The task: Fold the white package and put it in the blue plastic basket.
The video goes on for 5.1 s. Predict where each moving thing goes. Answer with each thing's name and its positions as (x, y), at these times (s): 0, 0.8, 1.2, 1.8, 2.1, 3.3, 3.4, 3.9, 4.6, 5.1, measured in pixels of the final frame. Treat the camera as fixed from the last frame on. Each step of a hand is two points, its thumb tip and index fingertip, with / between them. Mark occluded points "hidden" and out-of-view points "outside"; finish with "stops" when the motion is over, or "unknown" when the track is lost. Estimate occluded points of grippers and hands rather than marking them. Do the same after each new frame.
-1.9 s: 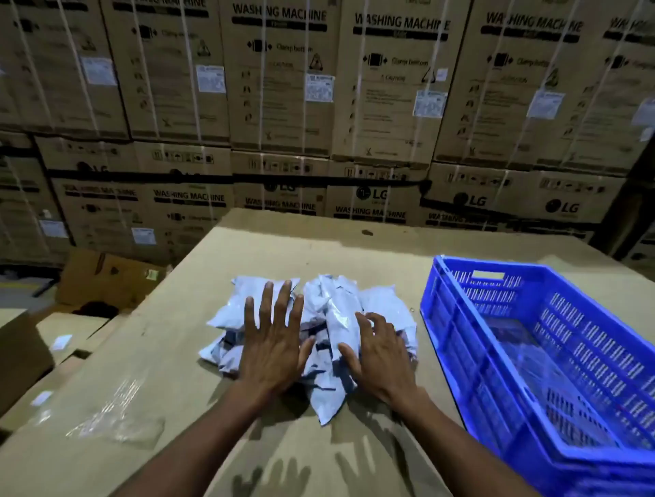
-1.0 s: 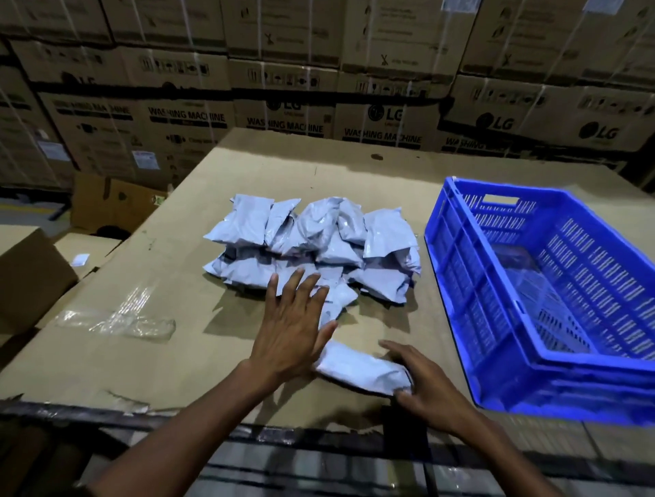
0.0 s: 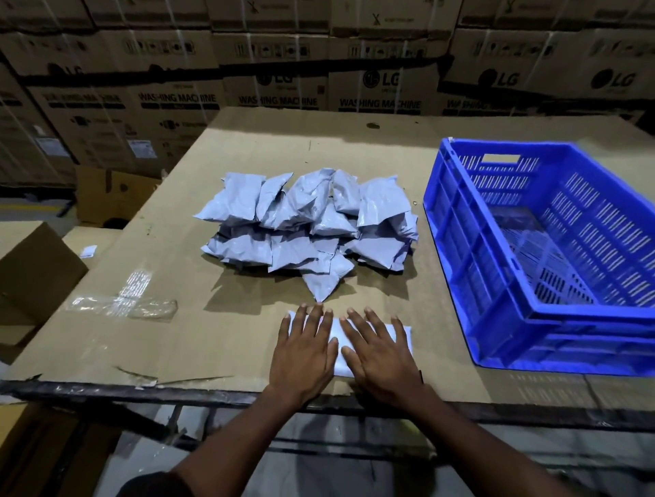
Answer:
white plastic mailer package: (346, 344) (344, 348) (347, 346) (338, 335) (324, 330) (337, 345) (339, 344) (338, 344) (336, 339) (325, 320)
left hand: (330, 340)/(324, 317) (329, 345)/(324, 323) (333, 345)/(325, 330) (310, 356)/(315, 327) (310, 341)/(304, 317) (321, 341)/(320, 319) (322, 342)/(322, 318) (323, 344)/(321, 321) (333, 364)/(325, 323) (319, 320)/(307, 305)
right hand: (348, 346)/(348, 325) (356, 349)/(357, 329) (351, 375)/(352, 329) (366, 358)/(348, 323) (348, 356)/(337, 348) (343, 350)/(341, 325) (342, 350)/(341, 325) (343, 353)/(343, 328) (345, 363)/(342, 331) (358, 341)/(340, 320)

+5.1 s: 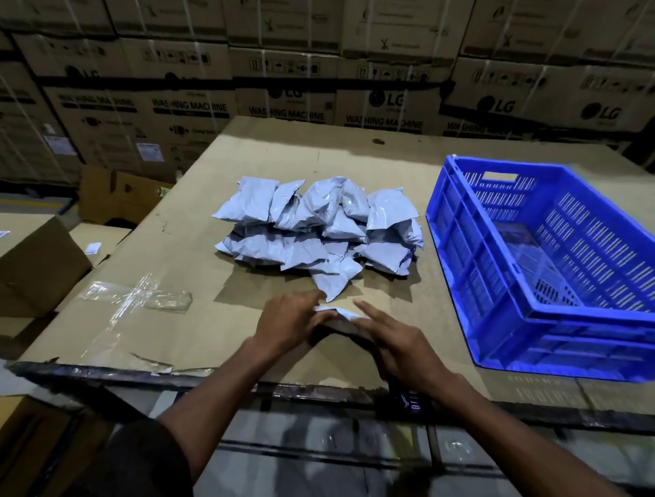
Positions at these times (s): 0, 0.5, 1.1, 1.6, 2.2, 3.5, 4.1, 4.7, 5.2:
white plastic mailer package: (339, 315) (349, 345) (346, 344) (343, 338) (347, 321) (496, 224) (482, 242) (482, 257) hidden
left hand: (333, 314)/(320, 301) (331, 335)/(324, 317) (327, 345)/(327, 327) (337, 362)/(331, 325) (315, 323)/(328, 303) (423, 326)/(415, 305) (424, 325)/(417, 318) (423, 326)/(418, 318) (413, 329)/(411, 311)
right hand: (370, 334)/(354, 314) (346, 346)/(339, 325) (341, 365)/(337, 332) (349, 354)/(345, 330) (362, 362)/(360, 360) (509, 257)/(498, 250) (479, 272)/(474, 226) (483, 284)/(468, 225) (507, 218)/(509, 216)

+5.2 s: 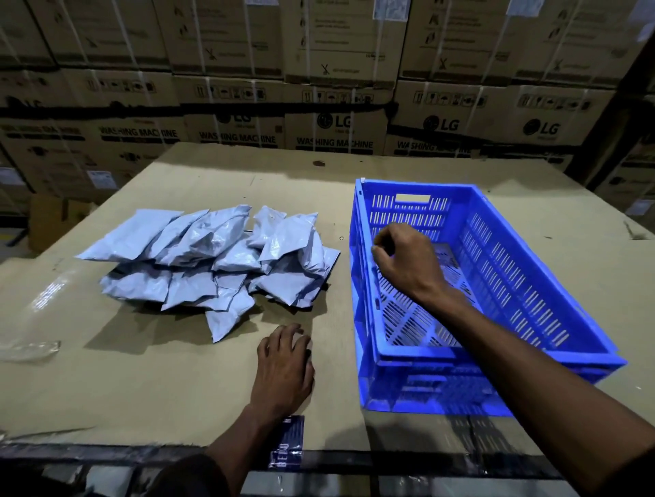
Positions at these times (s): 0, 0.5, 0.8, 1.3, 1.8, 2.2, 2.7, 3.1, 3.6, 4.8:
white plastic mailer package: (289, 236) (289, 236) (289, 236) (257, 236) (237, 310) (242, 383) (241, 386) (239, 385) (234, 385) (227, 388)
left hand: (303, 368)/(303, 348) (196, 379)/(195, 346) (190, 378)/(192, 350) (190, 374)/(190, 355) (180, 375)/(168, 336) (192, 390)/(197, 361) (190, 386)/(198, 361) (191, 385)/(199, 362) (192, 392)/(199, 371) (191, 395)/(200, 368)
right hand: (378, 247)/(379, 246) (275, 294)/(266, 274) (265, 282)/(267, 268) (263, 251)/(250, 238) (252, 323)/(247, 301) (272, 382)/(268, 366) (205, 378)/(217, 357) (206, 378)/(216, 359) (199, 385)/(219, 352) (209, 397)/(222, 359)

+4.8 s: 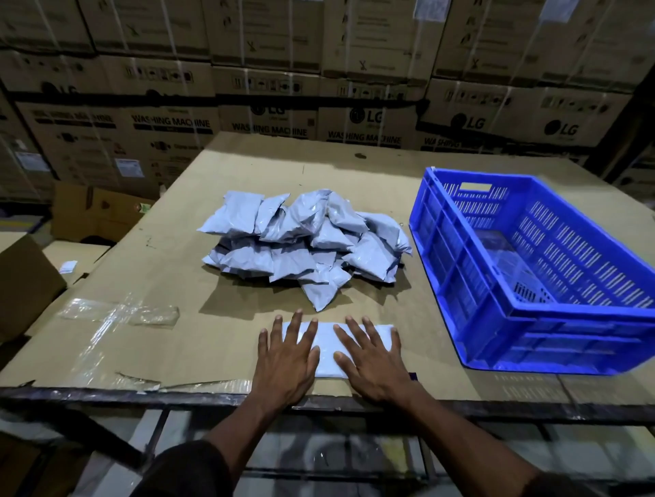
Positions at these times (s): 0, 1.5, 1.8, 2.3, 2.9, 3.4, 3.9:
white plastic mailer package: (336, 349) (335, 333) (332, 345) (336, 343) (333, 343) (333, 341) (331, 334)
left hand: (313, 353)/(310, 332) (308, 338)/(302, 300) (303, 347)/(295, 325) (305, 337)/(304, 319) (305, 340)/(302, 326) (308, 347)/(303, 322) (308, 365)/(304, 323)
right hand: (340, 352)/(338, 322) (363, 310)/(346, 318) (331, 329)/(327, 321) (323, 341)/(318, 322) (331, 346)/(333, 318) (323, 353)/(317, 323) (327, 349)/(324, 322)

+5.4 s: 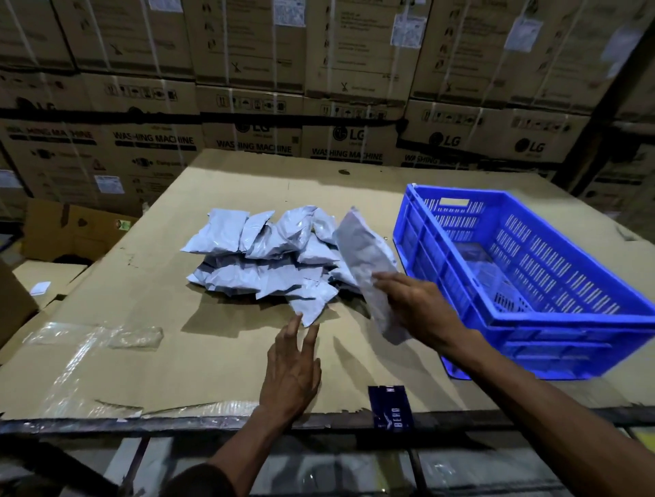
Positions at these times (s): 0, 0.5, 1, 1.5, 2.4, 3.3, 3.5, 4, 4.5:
white plastic mailer package: (370, 272) (468, 215) (496, 246) (450, 267) (444, 268) hidden hidden hidden hidden
white plastic mailer package: (372, 244) (372, 244) (372, 244) (372, 244) (372, 244) (372, 244) (372, 244) (356, 250) (346, 351)
left hand: (312, 366)/(313, 328) (347, 355)/(343, 348) (386, 343)/(377, 337) (387, 343)/(381, 335) (386, 345)/(382, 335) (300, 355)/(292, 332) (304, 350)/(295, 329) (304, 347)/(294, 325) (315, 360)/(304, 323)
right hand: (398, 298)/(377, 282) (482, 209)/(475, 197) (505, 248)/(498, 247) (453, 268)/(440, 263) (453, 257)/(450, 255) (365, 271)/(363, 259) (372, 271)/(368, 257) (379, 280)/(372, 271) (388, 345)/(371, 328)

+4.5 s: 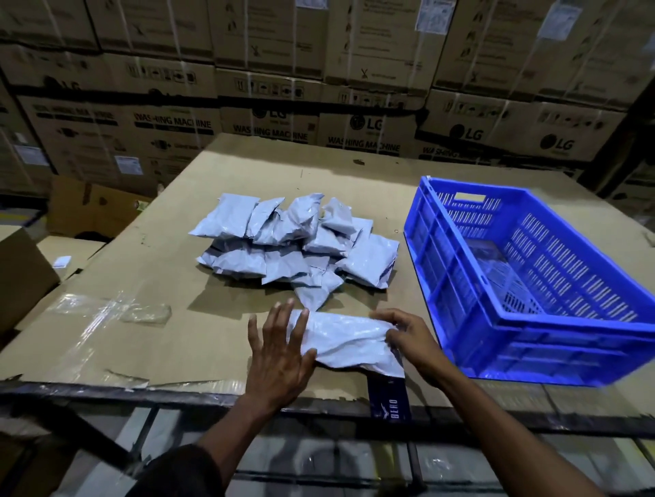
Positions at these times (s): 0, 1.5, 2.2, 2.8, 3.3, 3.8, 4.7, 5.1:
white plastic mailer package: (346, 341) (326, 345) (325, 344) (324, 345) (326, 342) (325, 340) (316, 327) (334, 342)
left hand: (314, 347)/(305, 310) (313, 347)/(309, 333) (313, 349)/(309, 331) (316, 348)/(309, 332) (321, 368)/(309, 343) (308, 365)/(310, 333) (290, 342)/(273, 309) (301, 351)/(296, 315)
right hand: (389, 338)/(372, 320) (332, 340)/(330, 323) (331, 337)/(331, 314) (331, 340)/(330, 314) (341, 343)/(333, 321) (342, 347)/(334, 328) (335, 352)/(336, 353) (363, 320)/(339, 330)

